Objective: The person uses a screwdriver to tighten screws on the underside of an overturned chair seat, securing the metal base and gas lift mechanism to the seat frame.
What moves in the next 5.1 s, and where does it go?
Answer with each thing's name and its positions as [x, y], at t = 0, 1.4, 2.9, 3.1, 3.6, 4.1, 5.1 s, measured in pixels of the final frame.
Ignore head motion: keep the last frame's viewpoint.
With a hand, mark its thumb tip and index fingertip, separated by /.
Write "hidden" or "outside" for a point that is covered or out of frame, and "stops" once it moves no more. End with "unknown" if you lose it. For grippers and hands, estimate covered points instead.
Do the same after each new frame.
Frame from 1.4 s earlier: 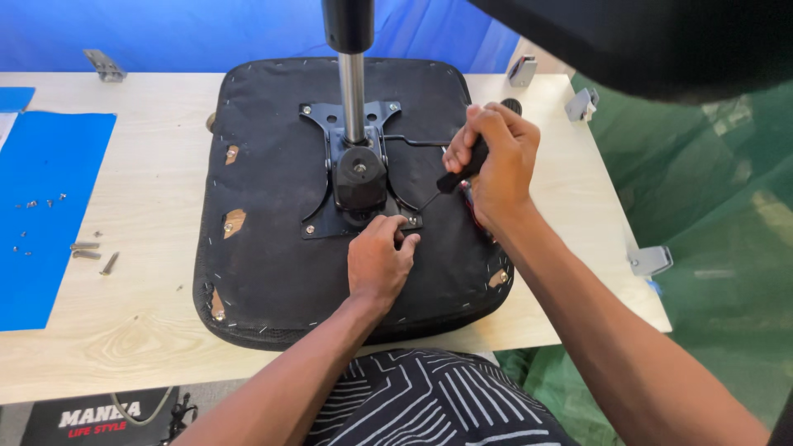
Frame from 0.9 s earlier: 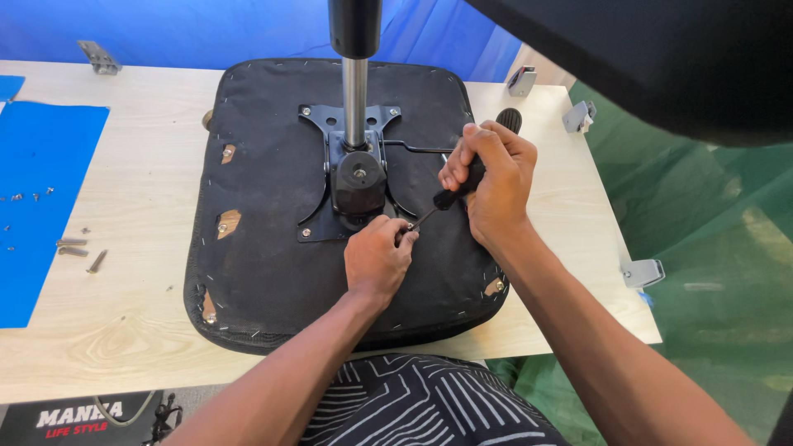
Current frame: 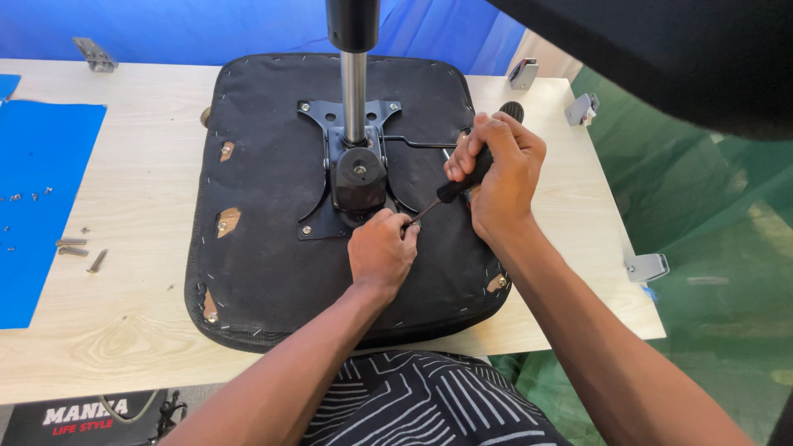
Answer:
black-handled screwdriver: [455, 187] [444, 189] [375, 243] [373, 243] [377, 252] stops
left hand: [417, 225]/[409, 224] [418, 221]/[412, 227] [336, 244]/[335, 218] [339, 238]/[323, 206] [334, 239]/[318, 206] [327, 211]/[307, 172] [310, 211]/[301, 221]
right hand: [485, 117]/[481, 152] [426, 161]/[457, 143] [400, 257]/[403, 243] [393, 264]/[396, 238] [407, 266]/[398, 245] [404, 217]/[431, 175] [408, 222]/[425, 202]

